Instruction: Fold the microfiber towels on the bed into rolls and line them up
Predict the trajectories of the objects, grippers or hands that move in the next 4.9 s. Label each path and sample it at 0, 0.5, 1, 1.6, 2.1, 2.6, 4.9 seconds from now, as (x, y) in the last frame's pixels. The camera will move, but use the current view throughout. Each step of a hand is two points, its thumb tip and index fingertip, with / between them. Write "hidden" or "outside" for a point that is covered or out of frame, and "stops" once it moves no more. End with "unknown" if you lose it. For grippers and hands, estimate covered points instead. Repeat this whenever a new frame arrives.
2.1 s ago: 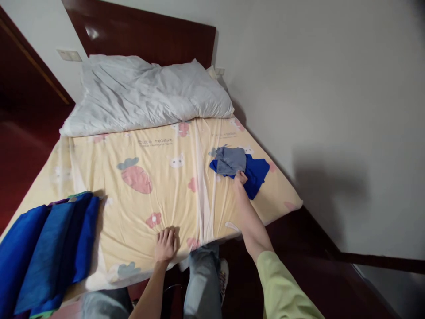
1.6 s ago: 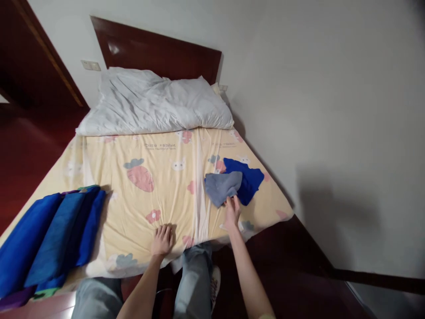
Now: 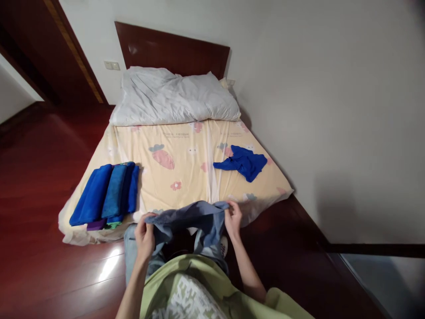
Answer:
gray-blue microfiber towel: (191, 218) (191, 236) (192, 228) (195, 222) (191, 228) (179, 243) (203, 197)
left hand: (151, 217)/(155, 216) (190, 229)/(191, 223) (188, 223)/(186, 222) (189, 216)/(186, 218) (187, 225)/(187, 221) (173, 249)/(166, 229) (117, 178)/(115, 179)
right hand: (226, 206)/(226, 203) (206, 213)/(201, 207) (226, 166)/(233, 162) (242, 163)/(243, 161) (199, 228)/(189, 205) (196, 219)/(190, 216) unknown

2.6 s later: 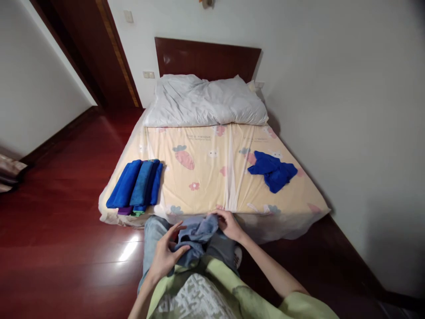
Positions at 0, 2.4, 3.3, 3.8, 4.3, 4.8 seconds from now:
gray-blue microfiber towel: (194, 239) (221, 199) (223, 191) (220, 151) (214, 188) (214, 190)
left hand: (188, 244)/(183, 224) (147, 171)/(145, 172) (162, 150)/(159, 152) (149, 148)/(149, 148) (164, 200)/(164, 201) (172, 183)/(173, 182)

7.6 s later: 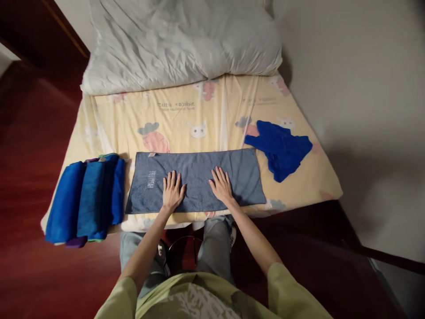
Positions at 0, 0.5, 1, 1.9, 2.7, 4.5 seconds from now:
left hand: (183, 187)/(178, 175) (156, 200)/(147, 190) (144, 267)/(145, 252) (146, 225)/(140, 211) (154, 270)/(161, 262) (189, 194)/(192, 194)
right hand: (211, 182)/(213, 171) (249, 193)/(255, 184) (263, 201)/(260, 194) (243, 206)/(247, 197) (200, 217)/(200, 217) (201, 210)/(199, 206)

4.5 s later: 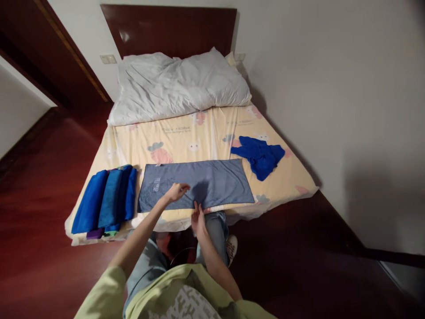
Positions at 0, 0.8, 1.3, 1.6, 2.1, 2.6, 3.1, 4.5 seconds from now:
gray-blue microfiber towel: (196, 184) (197, 186) (197, 185) (197, 185) (195, 178) (194, 169) (173, 162) (170, 145)
left hand: (188, 188)/(191, 189) (200, 162)/(198, 163) (198, 160)/(197, 160) (197, 159)/(197, 159) (191, 150)/(192, 150) (157, 134)/(158, 134) (96, 133)/(100, 132) (108, 141)/(111, 135)
right hand: (199, 205)/(197, 202) (200, 205)/(198, 203) (199, 207)/(198, 205) (199, 205)/(198, 203) (205, 199)/(202, 202) (234, 161)/(231, 165) (223, 132)/(219, 139) (214, 133)/(215, 140)

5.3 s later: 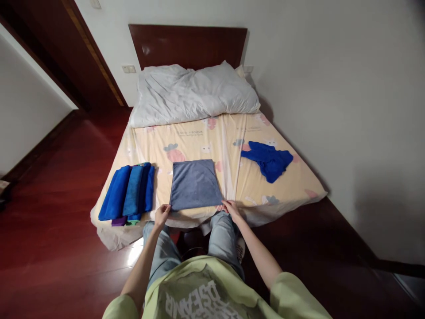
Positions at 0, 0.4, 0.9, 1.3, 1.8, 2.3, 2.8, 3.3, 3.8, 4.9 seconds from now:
left hand: (173, 204)/(171, 208) (174, 195)/(173, 197) (175, 173)/(174, 174) (173, 165)/(173, 166) (173, 163)/(174, 164) (177, 164)/(174, 165) (182, 163)/(182, 158) (188, 177)/(186, 170) (180, 207)/(179, 196) (169, 217)/(177, 206)
right hand: (221, 200)/(224, 206) (219, 190)/(222, 195) (210, 168)/(211, 170) (209, 161)/(209, 164) (210, 159)/(209, 162) (208, 161)/(209, 161) (206, 160)/(206, 154) (200, 174)/(200, 167) (214, 199)/(211, 190) (222, 209)/(214, 204)

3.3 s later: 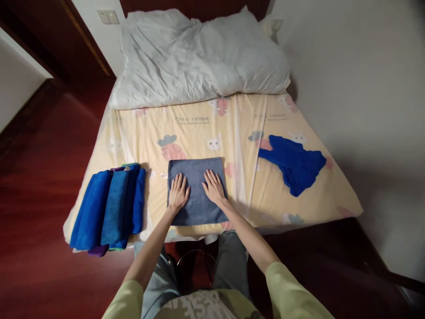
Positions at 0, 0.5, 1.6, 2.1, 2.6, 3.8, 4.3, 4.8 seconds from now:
left hand: (189, 187)/(186, 176) (177, 229)/(176, 214) (164, 240)/(174, 225) (165, 230)/(167, 223) (163, 228)/(165, 225) (163, 221)/(163, 219) stops
right hand: (204, 182)/(205, 172) (222, 220)/(218, 207) (231, 232)/(222, 225) (231, 229)/(226, 221) (230, 224)/(227, 221) unknown

